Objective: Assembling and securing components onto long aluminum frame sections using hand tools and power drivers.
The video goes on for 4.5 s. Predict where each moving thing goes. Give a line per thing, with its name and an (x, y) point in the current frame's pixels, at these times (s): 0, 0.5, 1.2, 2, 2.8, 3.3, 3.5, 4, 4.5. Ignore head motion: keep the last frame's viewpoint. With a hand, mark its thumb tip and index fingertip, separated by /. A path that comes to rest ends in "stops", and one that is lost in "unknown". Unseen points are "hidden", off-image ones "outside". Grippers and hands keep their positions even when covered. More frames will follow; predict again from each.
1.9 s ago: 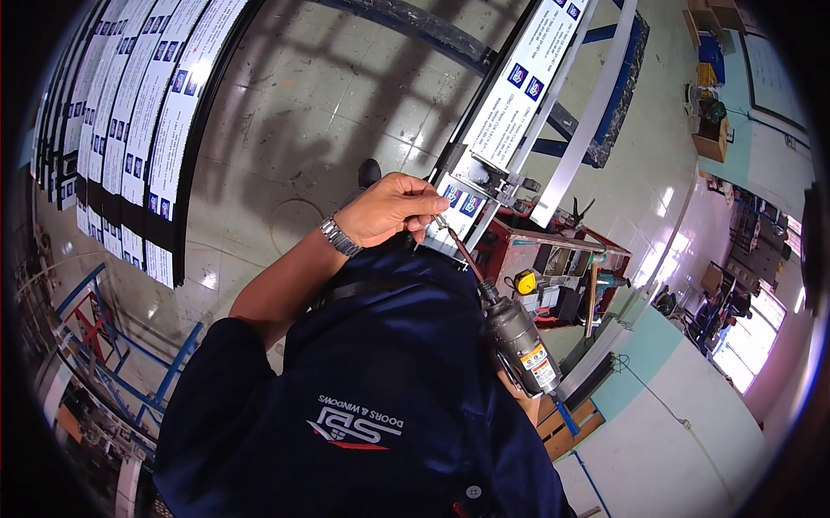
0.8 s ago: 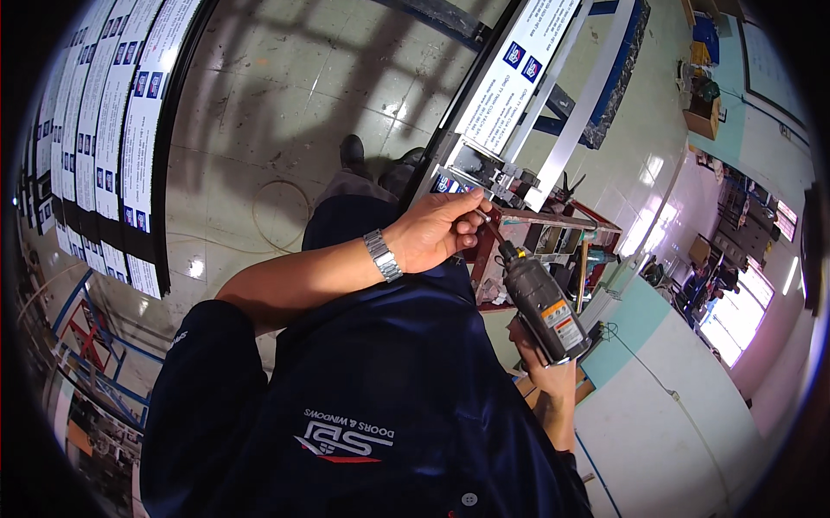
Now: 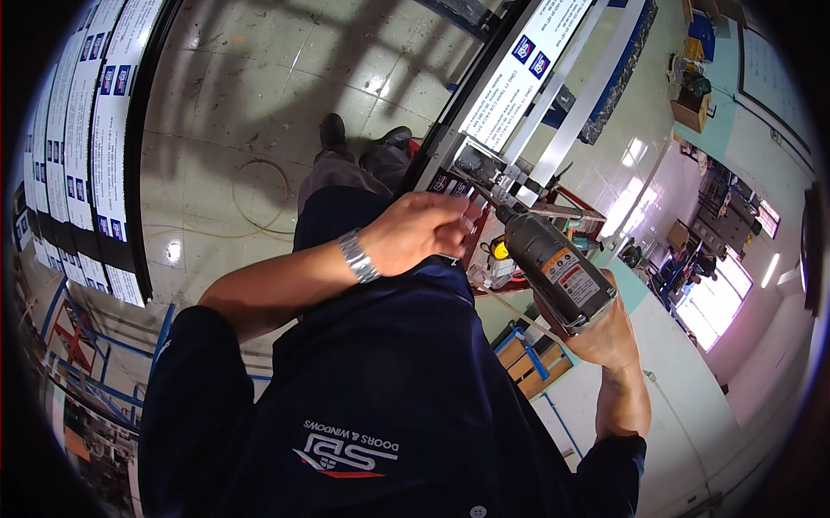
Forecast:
gray pneumatic screwdriver: (555, 267) (546, 254) (538, 255) (533, 253) (534, 246) (532, 242) (530, 238) (583, 292) (520, 342)
small screw: hidden hidden hidden hidden hidden hidden hidden (372, 202) (464, 219)
left hand: (458, 197)/(473, 212) (414, 175)/(425, 156) (433, 186)/(435, 155) (433, 184)/(435, 153) (433, 185)/(435, 153) (432, 183)/(434, 152) (431, 183)/(435, 149) (375, 208)/(390, 181) (450, 196)/(458, 179)
right hand: (545, 312)/(552, 275) (533, 301)/(546, 252) (534, 297)/(530, 249) (529, 296)/(525, 251) (530, 288)/(531, 238) (529, 283)/(528, 240) (531, 277)/(529, 237) (545, 325)/(555, 295) (494, 355)/(507, 325)

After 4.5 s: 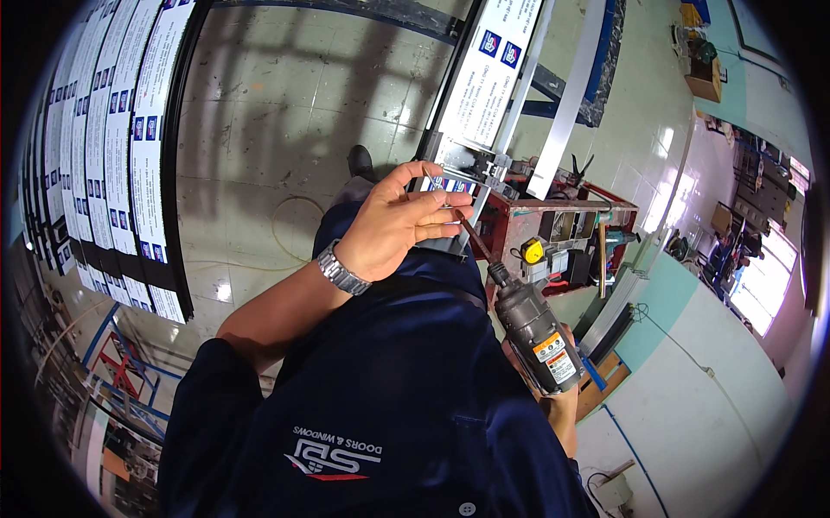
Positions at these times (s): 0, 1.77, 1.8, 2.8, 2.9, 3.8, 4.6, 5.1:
gray pneumatic screwdriver: (536, 334) (553, 204) (554, 201) (545, 197) (550, 198) (544, 193) (535, 219) (529, 222)
left hand: (437, 190)/(444, 174) (434, 191)/(430, 148) stops
right hand: (508, 351)/(520, 318) (560, 248)/(560, 212) (557, 247)/(558, 206) (549, 245)/(548, 182) (553, 247)/(554, 178) (550, 241)/(554, 174) (529, 264)/(525, 231) (521, 265)/(521, 234)

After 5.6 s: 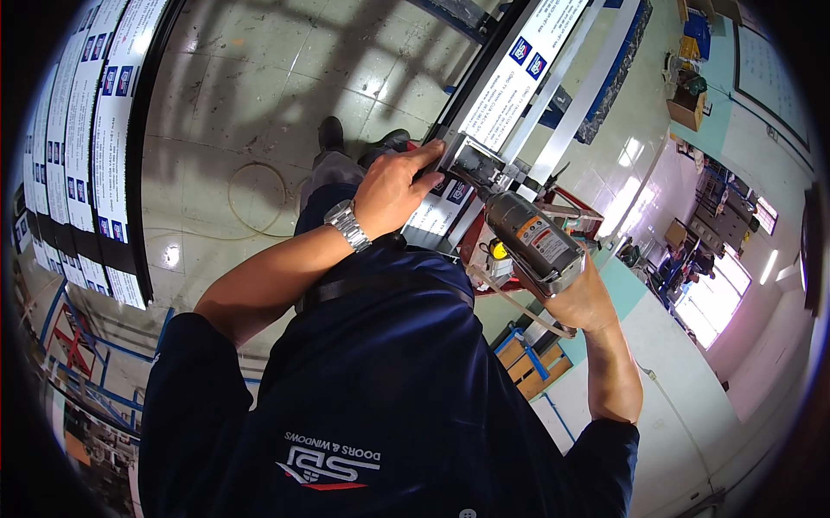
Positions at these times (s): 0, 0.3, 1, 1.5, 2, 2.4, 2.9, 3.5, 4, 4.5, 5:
gray pneumatic screwdriver: (533, 237) (530, 230) (531, 232) (517, 316) (505, 252) (520, 247) (531, 256) stops
black and silver metal jig: (515, 174) (515, 174) (515, 174) (515, 174) (515, 174) (515, 174) (515, 174) (516, 190) (533, 217) (674, 318) (501, 234)
left hand: (438, 176)/(442, 146) (439, 178)/(440, 147) (431, 166)/(432, 135) (396, 140)/(396, 113) (390, 131)/(380, 110) (406, 142)/(403, 116) (420, 157)/(421, 122) (428, 165)/(423, 130) (425, 163)/(425, 129) (413, 158)/(419, 128) (404, 149)/(406, 120)
right hand: (526, 275)/(525, 243) (524, 275)/(522, 234) (531, 290)/(532, 260) (518, 341)/(526, 326) (502, 268)/(521, 259) (516, 257)/(532, 250) (466, 208)/(479, 187) (525, 180)/(529, 164) (504, 205)/(521, 181) (647, 266)/(650, 252) (505, 227)/(500, 231)

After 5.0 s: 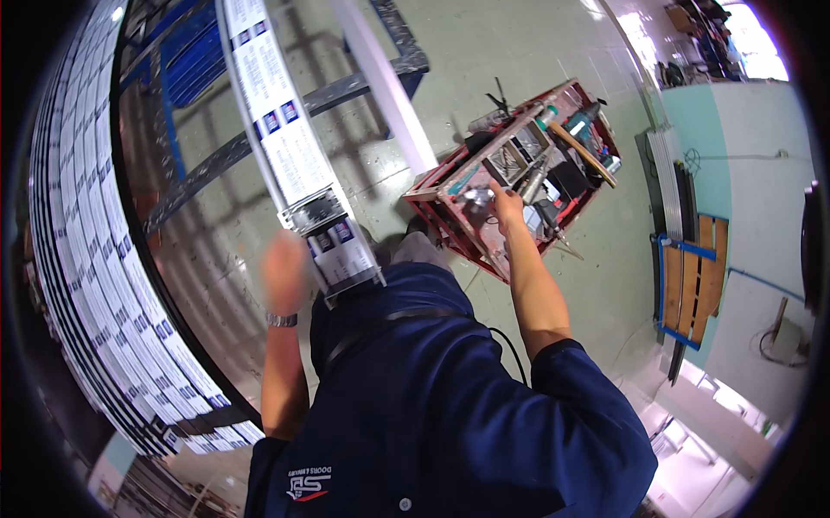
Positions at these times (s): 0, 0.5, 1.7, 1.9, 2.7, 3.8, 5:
teal and black cordless drill: (578, 124) (578, 124) (608, 127) (635, 161) (414, 187) (372, 174) (343, 192)
wooden-handled hammer: (581, 153) (573, 145) (556, 172) (556, 172) hidden hidden hidden
left hand: (301, 244)/(292, 226) (276, 257)/(277, 249) (280, 271)/(279, 274) (303, 254)/(300, 249) (325, 220)/(295, 208) (325, 222)/(294, 209) (333, 228)/(297, 213)
right hand: (493, 184)/(499, 189) (571, 147)/(578, 142) (606, 156)/(621, 140) (610, 177)/(618, 168) (452, 229)/(449, 214) (412, 215)/(407, 191) (379, 197)/(362, 181)

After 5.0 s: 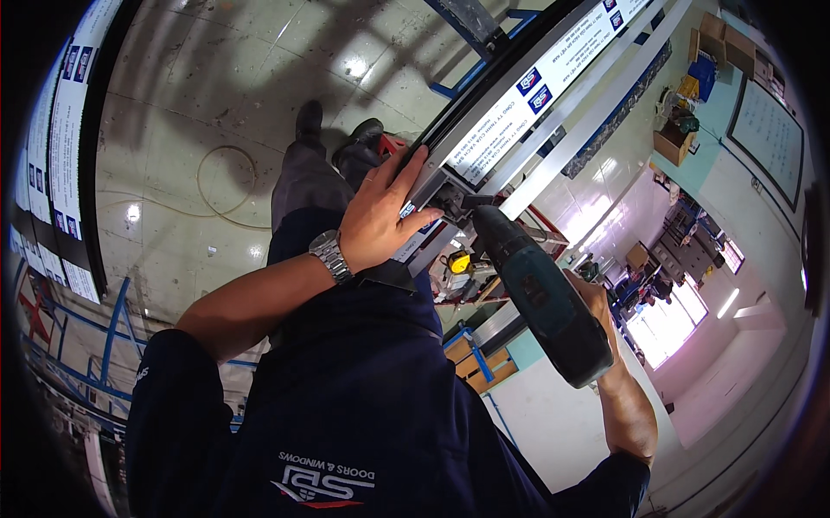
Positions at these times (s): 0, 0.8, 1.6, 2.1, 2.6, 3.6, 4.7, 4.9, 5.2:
teal and black cordless drill: (545, 298) (546, 299) (508, 272) (569, 309) (542, 323) (519, 315) (519, 311) (521, 310) (527, 305)
right hand: (539, 313)/(540, 284) (541, 312)/(546, 286) (526, 305)/(527, 269) (555, 332)/(552, 311) (519, 349)/(528, 320) (524, 324)/(524, 303) (528, 338)/(531, 289) (527, 339)/(531, 283) (531, 325)/(541, 290)

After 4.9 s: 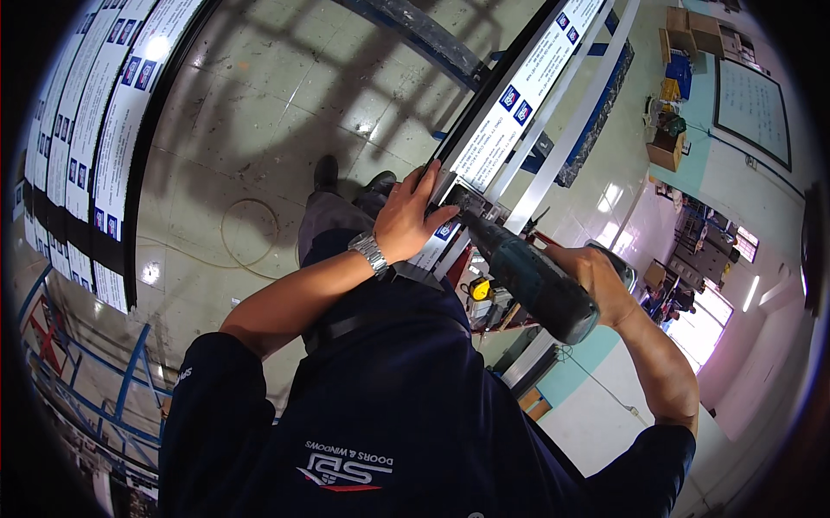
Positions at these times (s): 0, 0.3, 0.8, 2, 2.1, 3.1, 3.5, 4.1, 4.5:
teal and black cordless drill: (538, 285) (542, 279) (539, 272) (575, 313) (572, 313) (520, 311) (543, 295) (569, 305) (586, 313)
left hand: (454, 211)/(433, 160) (456, 209)/(434, 157) (455, 206)/(433, 157) (555, 209)/(557, 182) (555, 208)/(554, 182) (583, 220)/(579, 204) (642, 210)/(674, 161) (655, 237)/(689, 208) (676, 230)/(712, 185)
right hand: (548, 309)/(542, 261) (550, 295)/(552, 264) (550, 286)/(552, 260) (535, 324)/(540, 297) (532, 324)/(535, 298) (508, 308)/(520, 303) (512, 285)/(533, 283) (561, 294)/(576, 296) (567, 300)/(588, 303)

